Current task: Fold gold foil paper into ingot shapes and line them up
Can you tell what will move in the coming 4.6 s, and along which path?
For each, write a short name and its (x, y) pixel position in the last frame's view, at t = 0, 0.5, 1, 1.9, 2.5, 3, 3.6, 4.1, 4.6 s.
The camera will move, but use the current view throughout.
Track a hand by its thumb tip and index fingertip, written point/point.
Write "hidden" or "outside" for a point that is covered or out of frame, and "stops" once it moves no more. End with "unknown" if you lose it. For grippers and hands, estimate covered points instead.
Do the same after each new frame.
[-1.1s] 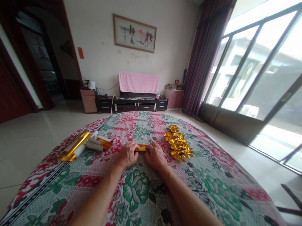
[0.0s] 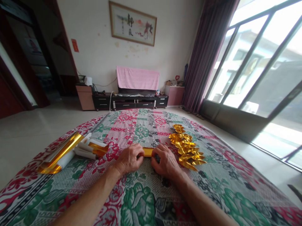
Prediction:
left hand: (142, 155)/(144, 157) (144, 156)/(146, 158) (143, 152)/(143, 156) (142, 151)/(141, 155) (141, 152)/(140, 154) (141, 153)/(139, 155) stops

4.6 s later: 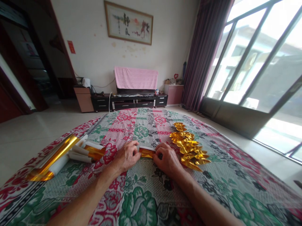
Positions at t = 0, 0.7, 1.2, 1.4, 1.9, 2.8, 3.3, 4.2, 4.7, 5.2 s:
gold foil paper sheet: (147, 152) (146, 152) (145, 152) (144, 149) (146, 141) (149, 151) (149, 153) stops
left hand: (139, 153)/(137, 157) (138, 153)/(139, 148) (137, 153)/(140, 151) (137, 149)/(139, 146) (145, 143)/(146, 143) (146, 150)/(149, 150) (147, 151)/(150, 152) (146, 152)/(150, 151) (146, 151)/(149, 151) (145, 152)/(149, 154)
right hand: (156, 155)/(157, 159) (155, 153)/(154, 151) (155, 153)/(154, 153) (153, 151)/(152, 150) (149, 146)/(149, 144) (149, 147)/(148, 144) (149, 147)/(148, 147) (153, 144)/(151, 144) (153, 144)/(150, 145) (148, 148)/(148, 146)

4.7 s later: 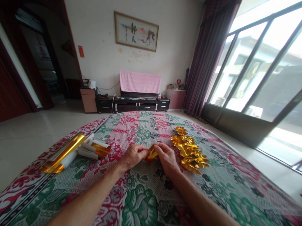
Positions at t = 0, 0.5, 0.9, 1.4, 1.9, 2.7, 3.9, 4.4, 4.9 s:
left hand: (149, 151)/(151, 152) (148, 152)/(151, 154) (148, 153)/(149, 158) (148, 153)/(146, 159) (149, 152)/(152, 153) (149, 154)/(156, 150) (151, 152)/(151, 152) (147, 147)/(147, 148) (148, 148)/(151, 150)
right hand: (155, 145)/(153, 146) (151, 149)/(150, 147) (153, 147)/(150, 150) (151, 149)/(150, 153) (154, 147)/(152, 149) (154, 147)/(153, 149) (152, 148)/(149, 147) (156, 149)/(152, 141) (154, 151)/(151, 143)

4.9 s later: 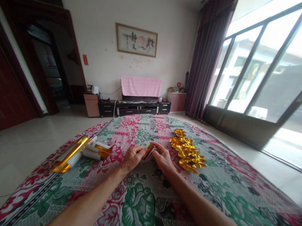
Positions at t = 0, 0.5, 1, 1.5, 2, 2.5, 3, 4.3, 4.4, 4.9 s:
gold foil paper sheet: (149, 152) (148, 155) (149, 152) (148, 154) (149, 155) stops
left hand: (147, 149)/(150, 151) (146, 151)/(147, 157) (147, 152)/(147, 154) (146, 151)/(144, 140) (145, 153)/(149, 146) (145, 153)/(149, 151) (145, 157)/(150, 159) (146, 153)/(150, 152) (146, 153)/(150, 152) (145, 156)/(149, 157)
right hand: (152, 152)/(150, 144) (150, 152)/(148, 149) (152, 148)/(151, 148) (155, 152)/(155, 143) (155, 155)/(154, 145) (155, 152)/(154, 146) (158, 155)/(152, 151) (155, 153)/(152, 156) (155, 153)/(152, 155) (156, 156)/(152, 155)

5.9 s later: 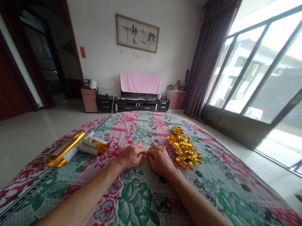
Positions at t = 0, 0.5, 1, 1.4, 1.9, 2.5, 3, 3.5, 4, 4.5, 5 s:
right hand: (150, 156)/(147, 157) (146, 156)/(142, 156) (144, 153)/(144, 156) (146, 155)/(145, 157) (147, 155)/(146, 157) (152, 153)/(149, 154) (150, 154)/(148, 156) (150, 152)/(149, 155) stops

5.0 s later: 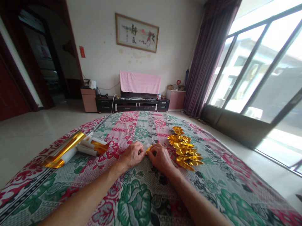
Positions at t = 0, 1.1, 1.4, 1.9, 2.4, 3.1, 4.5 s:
right hand: (150, 152)/(150, 156) (149, 152)/(151, 157) (149, 151)/(151, 156) (150, 151)/(151, 154) (152, 151)/(150, 152) (152, 152)/(149, 151) (144, 156)/(148, 155)

